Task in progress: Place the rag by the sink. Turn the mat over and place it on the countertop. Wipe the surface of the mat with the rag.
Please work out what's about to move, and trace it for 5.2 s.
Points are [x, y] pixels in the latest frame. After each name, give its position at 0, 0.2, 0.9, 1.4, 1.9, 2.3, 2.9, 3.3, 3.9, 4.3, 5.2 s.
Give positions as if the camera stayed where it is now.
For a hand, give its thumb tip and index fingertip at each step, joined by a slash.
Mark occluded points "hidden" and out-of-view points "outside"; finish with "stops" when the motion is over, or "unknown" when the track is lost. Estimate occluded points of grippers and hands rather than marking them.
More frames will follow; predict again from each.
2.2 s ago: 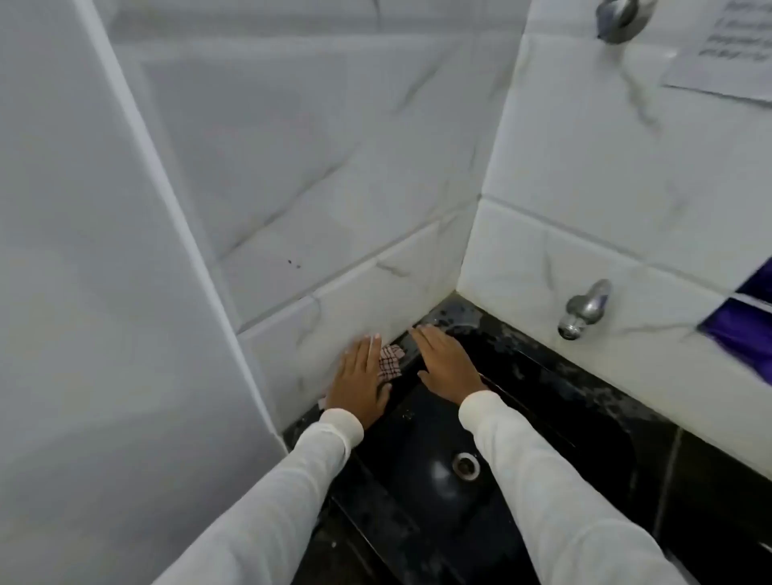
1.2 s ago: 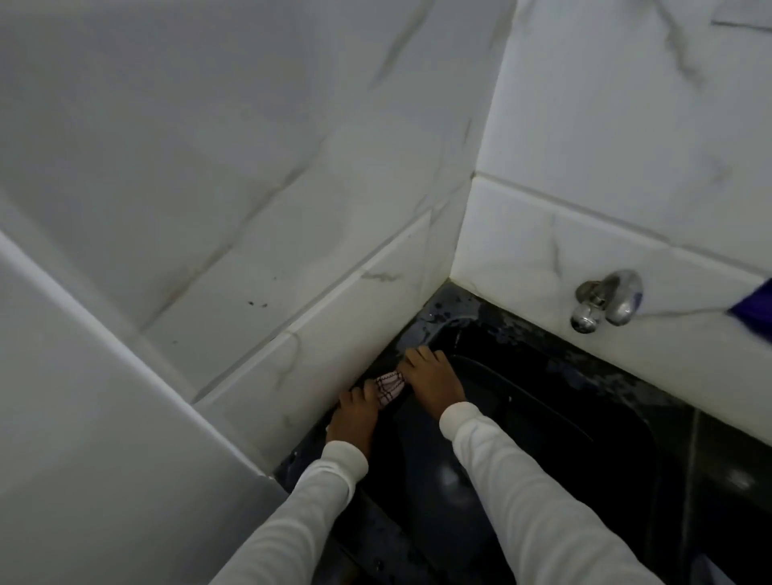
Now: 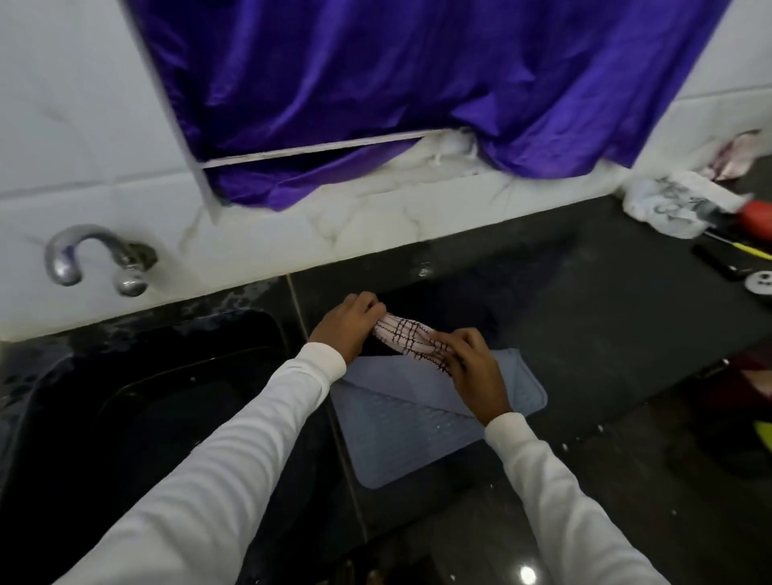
plaid checkered rag: [414, 339] [484, 332] [598, 329] [585, 317] [585, 317] [585, 317] [585, 317] [585, 317] [558, 326] [518, 307] [323, 316]
grey-blue silicone mat: [416, 416] [416, 416] [416, 416] [437, 406] [440, 397] [437, 392] [432, 385] stops
left hand: [352, 338]/[376, 315] [414, 326]/[441, 313] [513, 338]/[533, 328] [375, 353]/[380, 336] [329, 375]/[340, 358] [326, 365]/[329, 350] [332, 363]/[330, 346] [355, 366]/[344, 343] [354, 377]/[330, 353] [340, 376]/[326, 351] [328, 369]/[321, 347]
right hand: [451, 354]/[437, 332] [504, 368]/[494, 343] [574, 392]/[573, 368] [521, 363]/[521, 366] [509, 328]/[501, 327] [496, 312]/[488, 310] [487, 316]/[486, 309] [513, 326]/[503, 316] [542, 341]/[532, 320] [500, 304]/[490, 299] [337, 370]/[330, 338]

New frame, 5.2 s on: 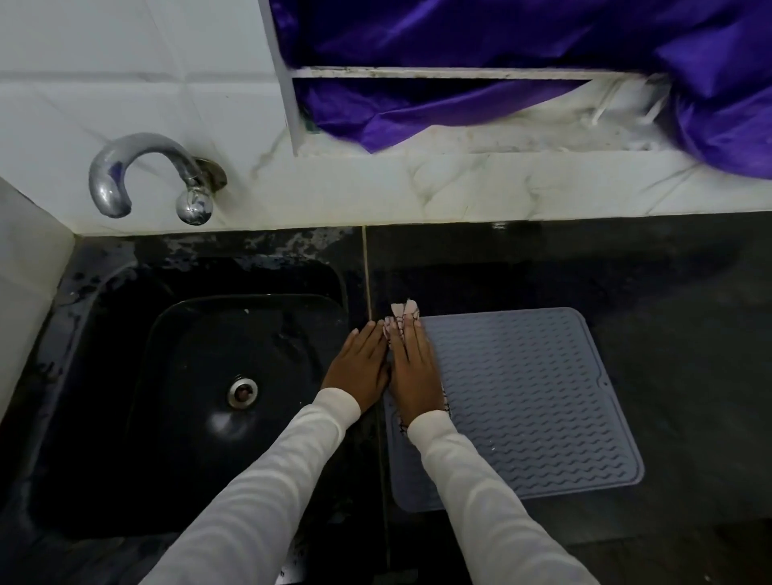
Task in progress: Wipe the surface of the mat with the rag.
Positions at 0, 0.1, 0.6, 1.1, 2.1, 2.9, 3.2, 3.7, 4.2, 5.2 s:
plaid checkered rag: [405, 323] [406, 321] [446, 317] [561, 313] [496, 367] [479, 333] [566, 329] [623, 324] [523, 334] [526, 343]
right hand: [397, 359]/[398, 322] [396, 361]/[398, 323] [438, 366]/[431, 327] [539, 352]/[526, 321] [448, 334]/[436, 311] [477, 358]/[458, 324] [545, 354]/[527, 316] [598, 351]/[581, 320] [484, 340]/[468, 315] [500, 367]/[481, 331]

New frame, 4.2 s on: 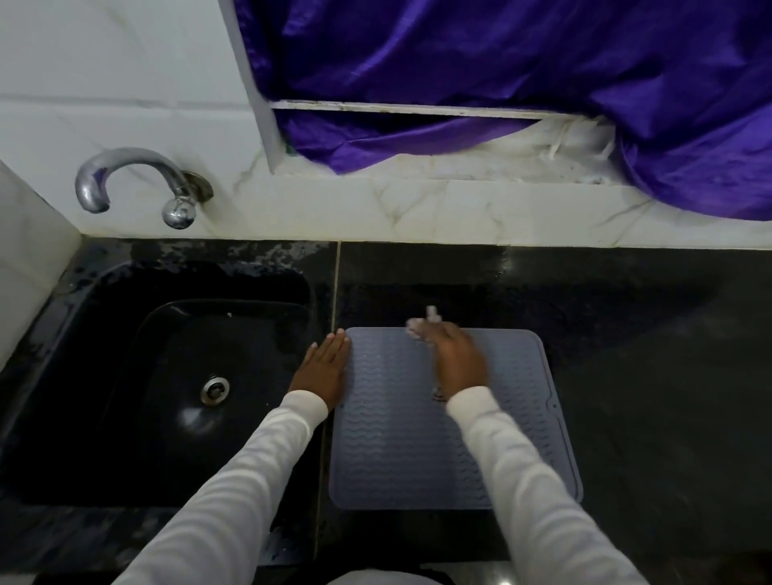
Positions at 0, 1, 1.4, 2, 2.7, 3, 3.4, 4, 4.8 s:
plaid checkered rag: [425, 330] [441, 349] [530, 349] [504, 341] [392, 338] [470, 337] [534, 342] [518, 343] [364, 362]
right hand: [430, 349]/[416, 325] [450, 379]/[433, 343] [532, 372]/[523, 344] [504, 345]/[494, 331] [393, 352]/[387, 328] [471, 351]/[463, 326] [540, 353]/[535, 334] [523, 345]/[517, 331] [378, 407]/[357, 351]

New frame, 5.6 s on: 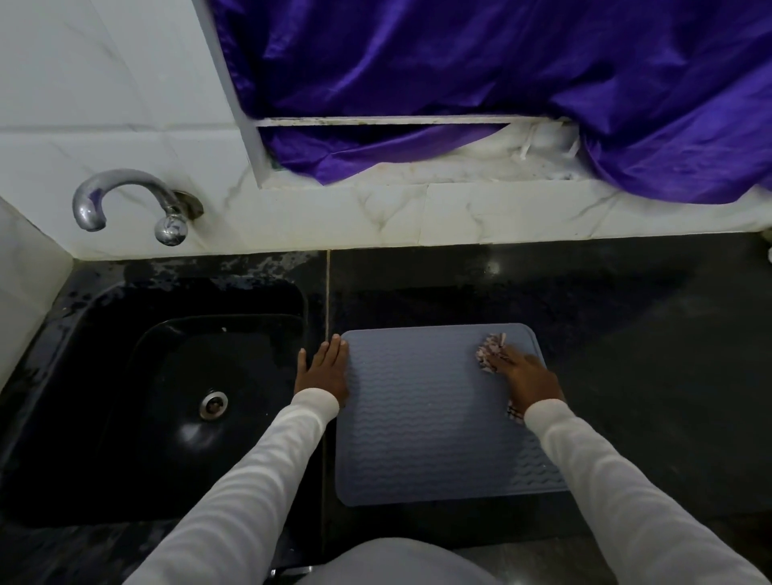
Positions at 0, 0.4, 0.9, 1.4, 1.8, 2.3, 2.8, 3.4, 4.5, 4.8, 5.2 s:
plaid checkered rag: [493, 355] [528, 353] [468, 361] [353, 363] [363, 370] [408, 364] [451, 363] [507, 361] [359, 360] [396, 356] [476, 350]
right hand: [484, 364]/[488, 345] [535, 376]/[524, 352] [469, 354]/[453, 336] [357, 379]/[343, 354] [376, 408]/[357, 363] [423, 402]/[399, 359] [466, 394]/[442, 359] [512, 382]/[501, 355] [370, 384]/[352, 347] [400, 366]/[392, 340] [470, 365]/[464, 346]

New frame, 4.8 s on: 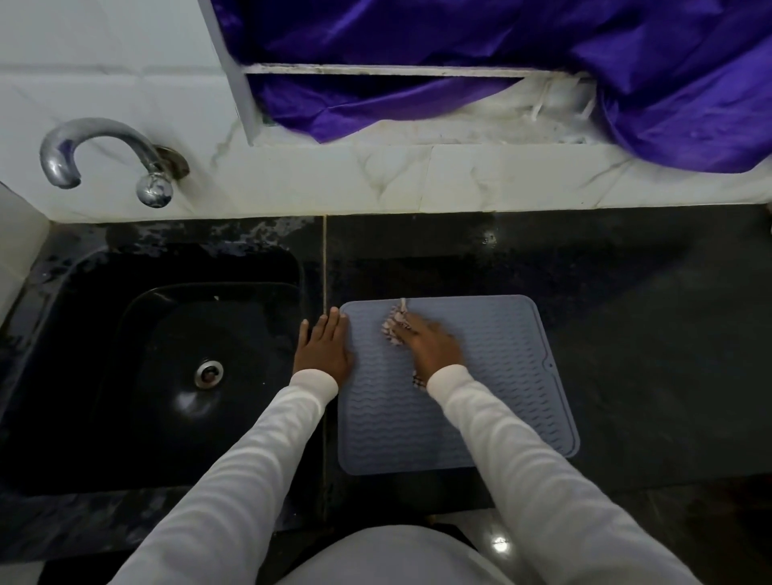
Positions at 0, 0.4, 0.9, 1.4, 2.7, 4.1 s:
plaid checkered rag: [398, 327] [479, 321] [542, 323] [388, 366] [528, 351] [397, 371]
right hand: [402, 337]/[393, 311] [472, 337]/[466, 318] [547, 335]/[544, 316] [405, 368]/[382, 348] [529, 370]/[526, 345] [416, 411]/[387, 364]

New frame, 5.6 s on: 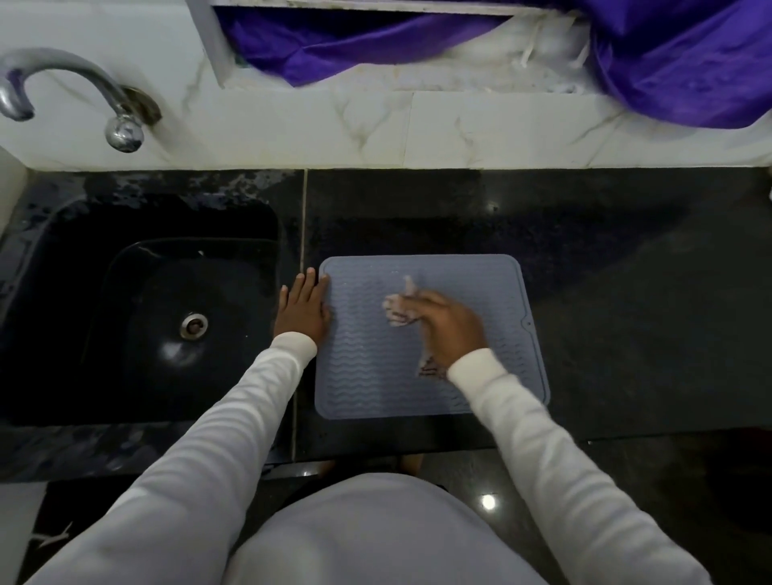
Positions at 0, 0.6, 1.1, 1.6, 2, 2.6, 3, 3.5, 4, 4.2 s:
plaid checkered rag: [404, 315] [387, 334] [495, 332] [390, 303] [374, 319] [466, 315] [391, 337] [542, 333] [351, 337] [361, 343]
right hand: [416, 317]/[396, 301] [410, 368]/[382, 335] [485, 358]/[484, 329] [397, 306]/[380, 287] [382, 331]/[365, 307] [467, 346]/[454, 311] [417, 383]/[385, 333] [541, 349]/[531, 323] [362, 383]/[339, 348] [378, 392]/[349, 353]

